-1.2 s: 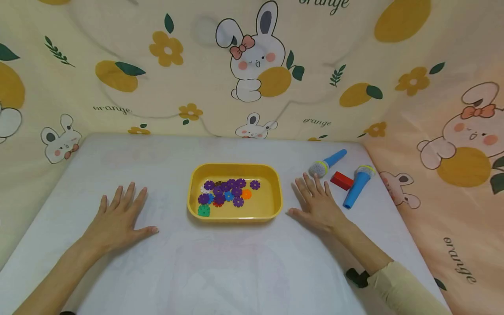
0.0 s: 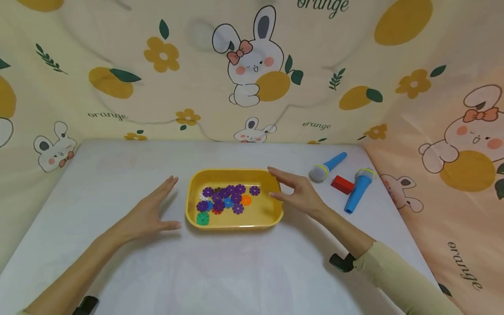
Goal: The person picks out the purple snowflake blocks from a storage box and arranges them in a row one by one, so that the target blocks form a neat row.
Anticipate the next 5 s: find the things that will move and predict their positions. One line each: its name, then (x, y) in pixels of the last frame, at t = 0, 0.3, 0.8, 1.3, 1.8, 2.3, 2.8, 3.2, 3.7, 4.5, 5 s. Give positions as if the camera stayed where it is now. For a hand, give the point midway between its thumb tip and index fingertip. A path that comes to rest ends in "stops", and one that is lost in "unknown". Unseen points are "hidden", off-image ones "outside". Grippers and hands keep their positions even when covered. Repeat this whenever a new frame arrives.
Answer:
purple snowflake block: (236, 199) (236, 199) (236, 199) (234, 199) (234, 199) (231, 181) (236, 159) (236, 148) (231, 146) stops
left hand: (186, 202) (198, 202) (204, 200) (202, 201) (202, 201) (201, 201) (198, 204) stops
right hand: (273, 182) (258, 184) (241, 192) (235, 199) (235, 202) (233, 184) (239, 160) (239, 148) (234, 146) (236, 146) (240, 156)

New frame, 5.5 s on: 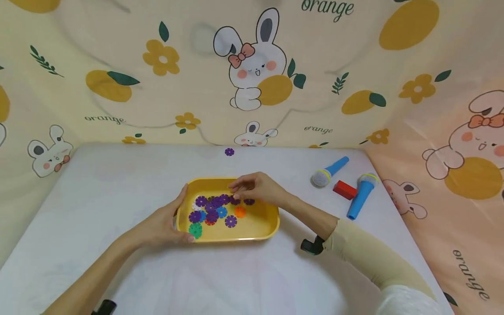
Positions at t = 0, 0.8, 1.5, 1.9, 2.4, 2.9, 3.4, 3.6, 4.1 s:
purple snowflake block: (231, 221) (229, 221) (227, 211) (235, 180) (242, 155) (241, 151) stops
right hand: (237, 193) (231, 224) (228, 214) (235, 182) (245, 154) (244, 149) (243, 149) (243, 149) (246, 159)

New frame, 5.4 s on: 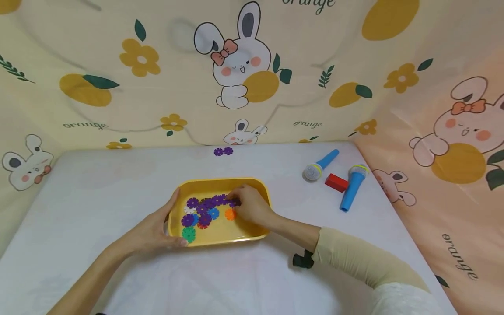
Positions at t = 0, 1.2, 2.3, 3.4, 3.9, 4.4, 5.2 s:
purple snowflake block: (235, 202) (225, 183) (238, 151) stops
right hand: (236, 203) (230, 183) (243, 149) (233, 168) (228, 191) (226, 200) (220, 199)

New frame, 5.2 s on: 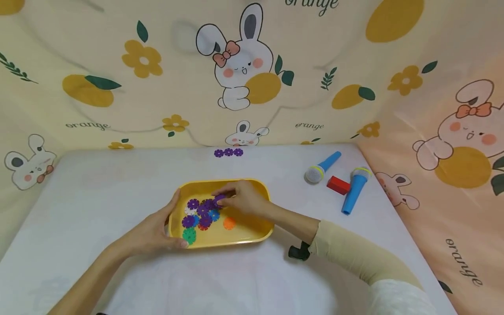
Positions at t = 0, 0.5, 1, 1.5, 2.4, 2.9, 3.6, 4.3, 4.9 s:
purple snowflake block: (220, 200) (236, 168) (248, 152) stops
purple snowflake block: (217, 204) (217, 204) (217, 204) (217, 204) (217, 204) (217, 204) (217, 204) (215, 206) (226, 181)
right hand: (220, 200) (240, 167) (254, 151) (253, 149) (250, 148) (234, 170) (221, 199) (217, 209) (227, 181)

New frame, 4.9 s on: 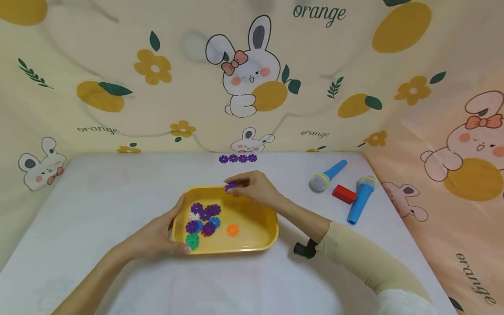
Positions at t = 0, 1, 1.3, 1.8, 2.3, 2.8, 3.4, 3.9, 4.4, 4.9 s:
purple snowflake block: (232, 186) (263, 154) (262, 157) stops
purple snowflake block: (214, 210) (214, 210) (214, 210) (214, 210) (214, 210) (214, 210) (214, 210) (213, 210) (211, 212) (222, 194)
right hand: (232, 187) (267, 153) (266, 156) (264, 155) (255, 158) (235, 180) (219, 203) (218, 210) (216, 213) (225, 194)

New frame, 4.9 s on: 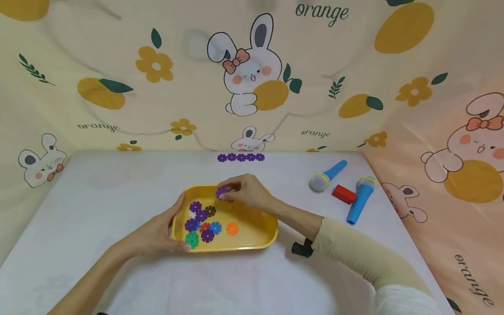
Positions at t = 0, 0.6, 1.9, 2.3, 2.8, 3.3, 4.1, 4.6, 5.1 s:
purple snowflake block: (222, 192) (259, 159) (269, 155) stops
purple snowflake block: (207, 235) (207, 235) (207, 235) (207, 235) (207, 235) (207, 235) (208, 234) (209, 238) (213, 225)
right hand: (225, 193) (262, 160) (273, 155) (273, 156) (260, 162) (237, 186) (210, 234) (210, 238) (213, 218)

